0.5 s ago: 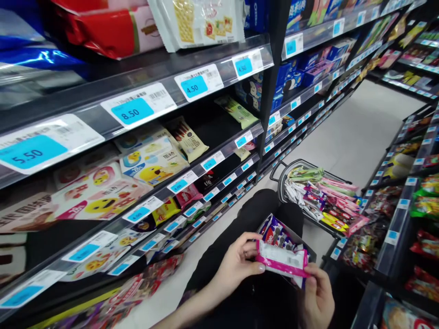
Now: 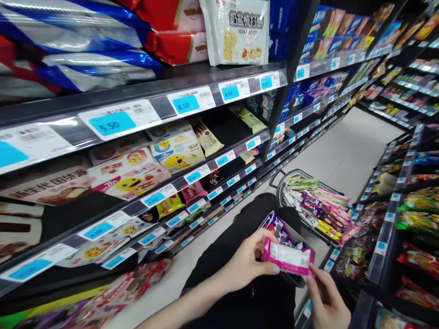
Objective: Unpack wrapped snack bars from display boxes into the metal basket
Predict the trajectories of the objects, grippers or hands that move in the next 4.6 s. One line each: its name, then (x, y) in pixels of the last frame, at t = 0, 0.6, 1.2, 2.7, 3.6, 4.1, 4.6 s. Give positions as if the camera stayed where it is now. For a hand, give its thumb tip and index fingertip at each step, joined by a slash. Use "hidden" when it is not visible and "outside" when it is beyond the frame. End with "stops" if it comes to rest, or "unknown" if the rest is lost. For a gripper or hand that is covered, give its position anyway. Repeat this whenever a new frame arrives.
purple, pink and white wrapped snack bar: (288, 257) (323, 245) (313, 246) (309, 278) (306, 264) stops
left hand: (282, 276)/(275, 247) (306, 273)/(306, 244) (301, 248)/(288, 250) (308, 260)/(296, 255) (311, 252)/(296, 260) (305, 238)/(292, 245) (305, 240)/(293, 245)
right hand: (306, 275)/(307, 269) (336, 259)/(339, 251) (314, 255)/(317, 237) (324, 268)/(321, 283) (313, 270)/(314, 265) (322, 273)/(318, 269) (320, 277)/(314, 272)

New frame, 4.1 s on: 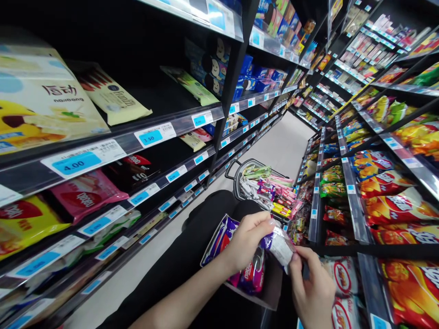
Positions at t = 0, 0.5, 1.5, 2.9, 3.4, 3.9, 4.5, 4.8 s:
purple, pink and white wrapped snack bar: (279, 246) (279, 249) (296, 273) (286, 192) hidden hidden hidden hidden
purple, pink and white wrapped snack bar: hidden hidden hidden (268, 221) (268, 205) (286, 225) (287, 235) (286, 243)
left hand: (278, 221)/(264, 235) (278, 223)/(264, 235) (278, 232)/(263, 251) (273, 228)/(264, 213) (256, 184)/(258, 197) (270, 204)/(275, 216) (286, 275)/(287, 221) (279, 218)/(276, 226)
right hand: (297, 255)/(291, 253) (294, 261)/(287, 259) (331, 285)/(321, 293) (279, 194)/(282, 194) (288, 201)/(287, 192) (310, 230)/(302, 227) (308, 232)/(302, 224) (305, 255)/(305, 245)

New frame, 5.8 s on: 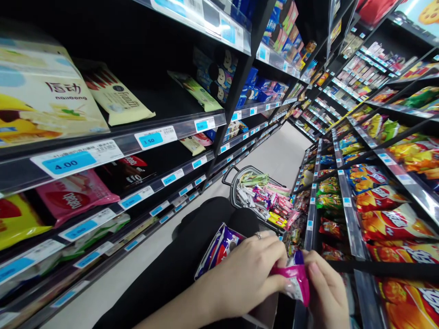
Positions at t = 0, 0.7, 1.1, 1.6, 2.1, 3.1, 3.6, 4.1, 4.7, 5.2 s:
purple, pink and white wrapped snack bar: (294, 278) (309, 261) (295, 258) (292, 252) (285, 243) (285, 245) (272, 263) (268, 257) (266, 258) (275, 253)
left hand: (291, 286)/(282, 281) (302, 274)/(291, 246) (283, 283)/(299, 244) (289, 261)/(277, 240) (293, 257)/(280, 256) (282, 254)/(274, 262) (274, 242)/(267, 258) (267, 234)/(257, 250) (268, 234)/(255, 248) (272, 242)/(265, 259)
right hand: (307, 261)/(304, 283) (315, 275)/(313, 284) (307, 275)/(307, 272) (306, 278)/(302, 259) (289, 276)/(292, 255) (289, 259)/(287, 251) (284, 252)/(277, 257) (277, 259)/(274, 248) (277, 261)/(273, 268) (273, 263)/(266, 249)

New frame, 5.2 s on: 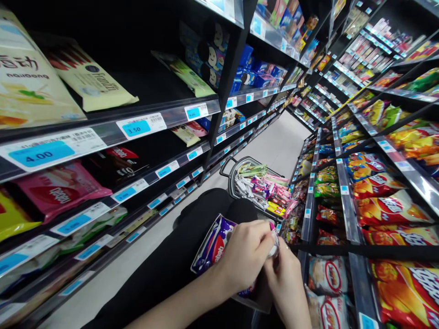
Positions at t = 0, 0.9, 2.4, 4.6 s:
purple, pink and white wrapped snack bar: (272, 241) (278, 250) (307, 288) (299, 319)
left hand: (269, 231)/(261, 248) (272, 225)/(258, 244) (288, 265)/(288, 272) (305, 326)/(296, 305)
right hand: (270, 251)/(264, 237) (291, 264)/(283, 257) (337, 307)/(324, 310) (328, 307)/(322, 323)

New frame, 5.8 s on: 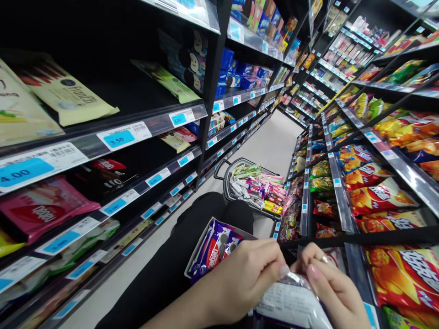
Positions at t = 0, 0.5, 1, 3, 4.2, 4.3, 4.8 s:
purple, pink and white wrapped snack bar: (292, 302) (302, 300) (323, 301) hidden hidden hidden hidden
purple, pink and white wrapped snack bar: hidden hidden hidden hidden (215, 272) (215, 271) (260, 241)
left hand: (288, 260)/(279, 282) (286, 275)/(284, 284) (298, 285)/(297, 281) (224, 242)/(226, 224) (230, 213)/(227, 212) (231, 214)/(227, 212) (261, 252)/(264, 224)
right hand: (308, 264)/(305, 294) (347, 289)/(321, 294) (361, 314)/(358, 295) unknown

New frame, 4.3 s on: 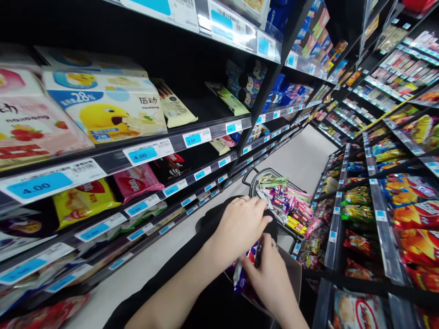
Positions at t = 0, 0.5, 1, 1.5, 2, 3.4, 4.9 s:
purple, pink and white wrapped snack bar: (246, 266) (296, 248) (304, 257) (316, 252) (310, 249) (316, 277) (346, 277)
left hand: (269, 215)/(264, 213) (300, 258)/(303, 232) (309, 268)/(313, 250) (319, 269)/(314, 258) (308, 245)/(306, 253) (311, 257)/(309, 264) (305, 257)/(315, 243)
right hand: (247, 256)/(252, 242) (290, 261)/(304, 238) (316, 262)/(311, 262) (324, 269)/(320, 269) (321, 264)/(320, 262) (349, 274)/(340, 281) (393, 307)/(384, 308)

